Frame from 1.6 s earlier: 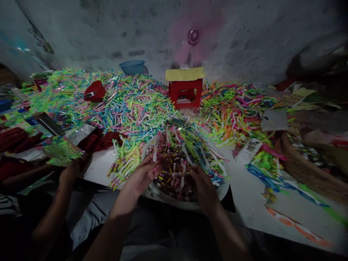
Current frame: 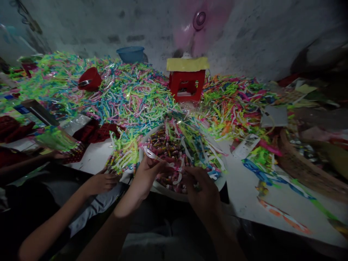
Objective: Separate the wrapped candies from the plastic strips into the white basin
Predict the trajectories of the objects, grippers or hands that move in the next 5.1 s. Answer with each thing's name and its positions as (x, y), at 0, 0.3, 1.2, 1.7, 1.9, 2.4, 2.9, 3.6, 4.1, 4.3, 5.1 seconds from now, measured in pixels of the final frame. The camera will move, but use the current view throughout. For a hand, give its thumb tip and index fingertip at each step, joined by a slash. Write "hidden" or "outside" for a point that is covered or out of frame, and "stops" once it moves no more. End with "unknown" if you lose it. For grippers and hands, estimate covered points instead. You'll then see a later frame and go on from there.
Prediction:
pink and white plastic strip: (160, 160) (157, 160) (151, 172) (122, 140) (121, 145) hidden hidden hidden hidden hidden hidden
pink and white plastic strip: hidden hidden hidden hidden hidden hidden hidden (175, 157) (176, 182) (177, 170) (166, 167)
left hand: (148, 156)/(145, 156) (168, 160)/(164, 154) (161, 175)/(160, 170) (129, 149)/(122, 139) (131, 162)/(126, 147) (129, 162)/(133, 152) (149, 154)/(151, 148) (180, 164)/(179, 159) (179, 176)/(180, 170) (176, 179)/(182, 177) (176, 170)/(172, 164)
right hand: (185, 175)/(181, 169) (182, 178)/(177, 170) (166, 186)/(162, 188) (170, 164)/(174, 164) (170, 164)/(174, 164) (183, 173)/(185, 173) (202, 180)/(203, 178) (200, 178)/(196, 171) (175, 190)/(172, 178) (174, 193)/(165, 180) (187, 192)/(186, 189)

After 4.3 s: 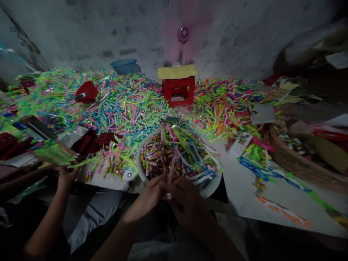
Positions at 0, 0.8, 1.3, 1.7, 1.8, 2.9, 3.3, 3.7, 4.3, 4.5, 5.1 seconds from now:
pink and white plastic strip: (172, 173) (162, 171) (159, 171) (160, 176) (158, 174) hidden hidden hidden hidden hidden hidden
blue and white plastic strip: hidden hidden hidden hidden hidden hidden hidden (164, 188) (160, 173) (161, 173) (158, 177)
left hand: (172, 182)/(178, 180) (171, 173)/(168, 167) (170, 173)/(166, 169) (172, 178)/(172, 176) (171, 179)/(169, 177) (178, 157)/(188, 155) (173, 163)/(177, 160) (165, 188)/(173, 176) (168, 174)/(165, 162) (170, 176)/(162, 160) (169, 180)/(167, 168)
right hand: (170, 196)/(160, 184) (184, 194)/(182, 191) (183, 195)/(182, 192) (178, 193)/(175, 197) (175, 192)/(173, 198) (177, 179)/(174, 178) (189, 186)/(190, 188) (179, 191)/(178, 192) (181, 188)/(178, 188) (180, 190)/(178, 187) (176, 193)/(174, 195)

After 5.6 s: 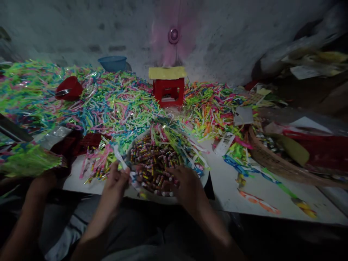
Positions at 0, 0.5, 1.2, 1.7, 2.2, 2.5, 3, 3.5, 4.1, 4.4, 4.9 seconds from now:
blue and white plastic strip: hidden hidden hidden (168, 180) (172, 179) (149, 167) (149, 169) (146, 172) (139, 176) (130, 172) hidden
left hand: (130, 167)/(124, 158) (151, 149)/(154, 141) (169, 160)/(173, 153) (157, 180)/(162, 166) (170, 192)/(169, 192) (163, 170)/(161, 174) (160, 168)/(160, 165) (158, 175)/(155, 181) (148, 176)/(140, 188) (139, 172)/(137, 174) (122, 156)/(121, 147)
right hand: (165, 181)/(165, 172) (170, 171)/(170, 166) (169, 183)/(167, 180) (187, 175)/(183, 175) (171, 175)/(171, 177) (173, 176)/(167, 171) (170, 181)/(169, 180) (163, 186)/(160, 185) (155, 192)/(158, 198) (159, 187)/(157, 184) (185, 164)/(182, 165)

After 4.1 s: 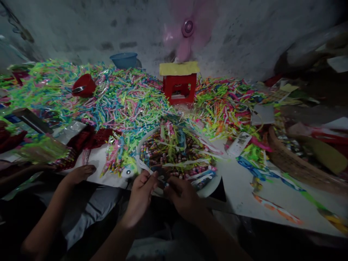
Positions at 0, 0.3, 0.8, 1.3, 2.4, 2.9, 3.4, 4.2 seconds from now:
blue and white plastic strip: (150, 172) (142, 167) hidden hidden hidden hidden hidden hidden
green and white plastic strip: hidden hidden hidden (169, 167) (161, 168) (161, 169) (157, 172) hidden
left hand: (160, 172)/(152, 183) (150, 168)/(148, 170) (134, 151)/(132, 142) (177, 179)/(178, 178) (163, 164)/(163, 162) (164, 165)/(164, 161) unknown
right hand: (166, 188)/(169, 194) (170, 184)/(167, 181) (196, 162)/(193, 164) (188, 164)/(185, 162) (179, 180)/(176, 177) (179, 181)/(175, 173) (171, 182)/(172, 184) (189, 161)/(194, 163)

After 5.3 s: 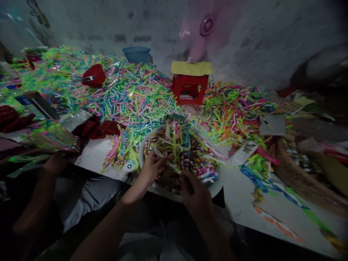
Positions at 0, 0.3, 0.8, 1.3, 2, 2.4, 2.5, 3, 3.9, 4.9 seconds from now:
yellow-green plastic strip: (166, 161) (167, 163) (145, 150) hidden hidden hidden hidden hidden hidden hidden
yellow-green plastic strip: hidden hidden hidden hidden (175, 146) (174, 157) (171, 158) (167, 160) (168, 162) hidden
left hand: (171, 155)/(167, 151) (171, 159)/(170, 153) (148, 145)/(148, 145) (142, 139)/(141, 132) (171, 157)/(180, 155) (172, 158)/(175, 154) (175, 160)/(177, 157) (169, 155)/(168, 152) (172, 158)/(171, 155) (136, 130)/(131, 119)
right hand: (182, 179)/(180, 172) (179, 178)/(175, 174) (181, 171)/(184, 166) (178, 165)/(180, 166) (190, 161)/(187, 158) (184, 162)/(185, 162) (183, 165)/(183, 162) (187, 175)/(185, 170) (182, 176)/(184, 176) (196, 163)/(202, 161)

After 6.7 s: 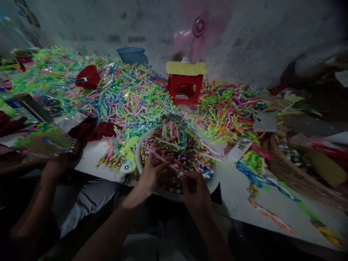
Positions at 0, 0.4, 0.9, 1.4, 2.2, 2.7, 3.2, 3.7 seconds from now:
pink and white plastic strip: (165, 161) (166, 163) (165, 162) (165, 162) (157, 166) (123, 123) hidden hidden
right hand: (182, 178)/(184, 176) (182, 179)/(181, 180) (182, 177)/(182, 179) (181, 179)/(181, 180) (172, 181)/(171, 185) (191, 164)/(194, 165) (195, 170)/(198, 172) (182, 173)/(179, 169)

